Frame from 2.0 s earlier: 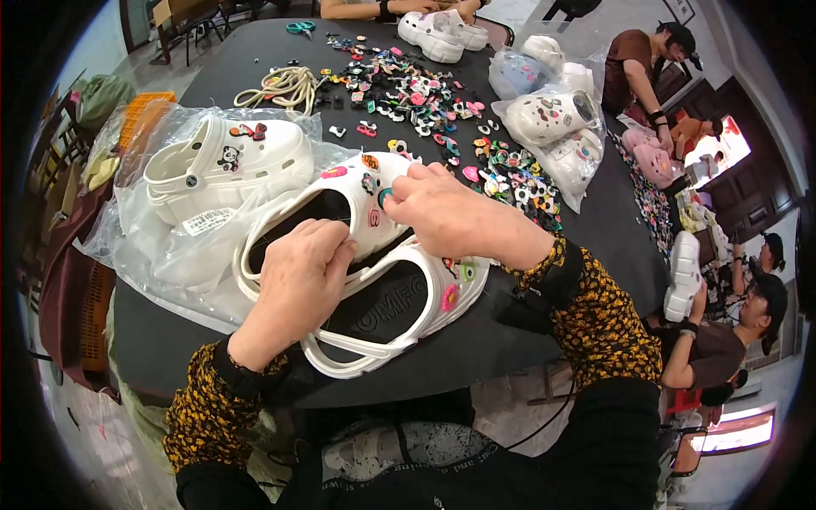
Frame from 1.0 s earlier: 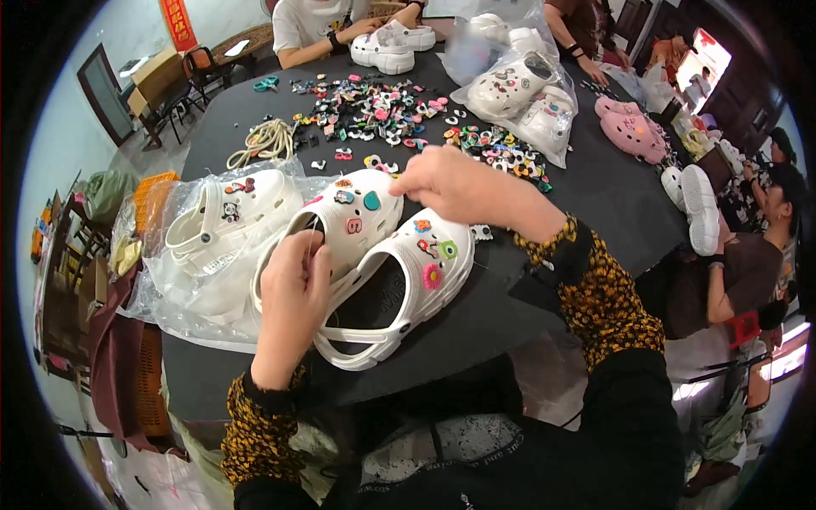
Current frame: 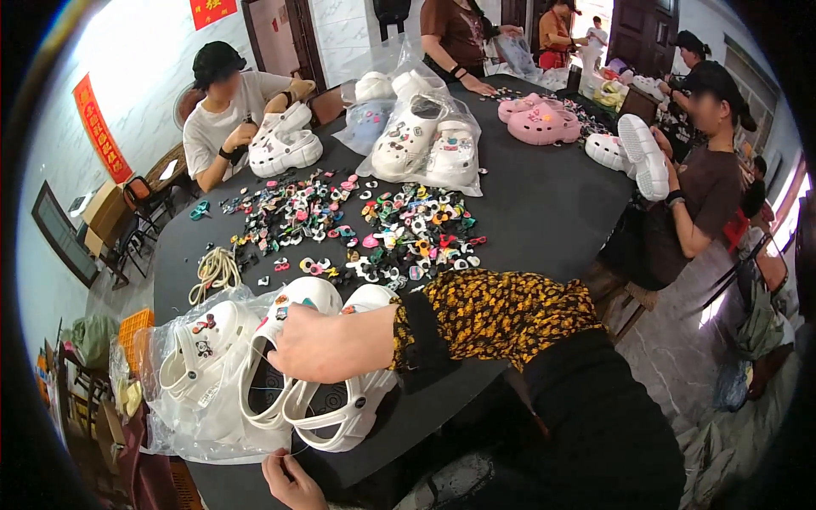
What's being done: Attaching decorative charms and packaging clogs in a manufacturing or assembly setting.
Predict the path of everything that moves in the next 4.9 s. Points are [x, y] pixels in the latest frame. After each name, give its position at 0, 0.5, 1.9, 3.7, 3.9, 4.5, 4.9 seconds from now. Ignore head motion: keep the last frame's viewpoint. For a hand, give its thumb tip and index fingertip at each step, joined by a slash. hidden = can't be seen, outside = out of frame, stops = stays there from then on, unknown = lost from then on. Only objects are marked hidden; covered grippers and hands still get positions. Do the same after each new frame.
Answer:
white clog with assorted charms: [281, 344] [297, 323] [523, 156] stops
white clog with pink flower charm: [347, 376] [384, 346] [545, 204] stops
right hand: [311, 360]/[310, 353] [355, 319]/[354, 312] unknown

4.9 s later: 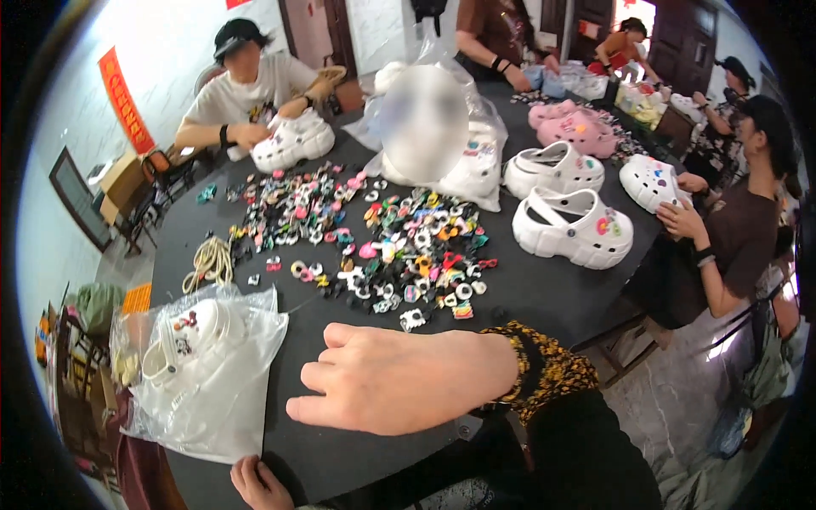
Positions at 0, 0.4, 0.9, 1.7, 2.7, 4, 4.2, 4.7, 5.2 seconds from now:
clear bag of white clogs: hidden hidden hidden hidden outside outside outside [108, 474] [253, 325]
left hand: [256, 462]/[251, 457] [259, 461]/[253, 455] [237, 477]/[233, 471] outside outside outside unknown
right hand: [342, 410]/[333, 402] [364, 282]/[360, 276] [398, 313]/[382, 299] [417, 283]/[397, 274] [419, 270]/[402, 262] [419, 282]/[396, 271] [414, 291]/[392, 279] [388, 314]/[350, 285] [357, 322]/[335, 270]

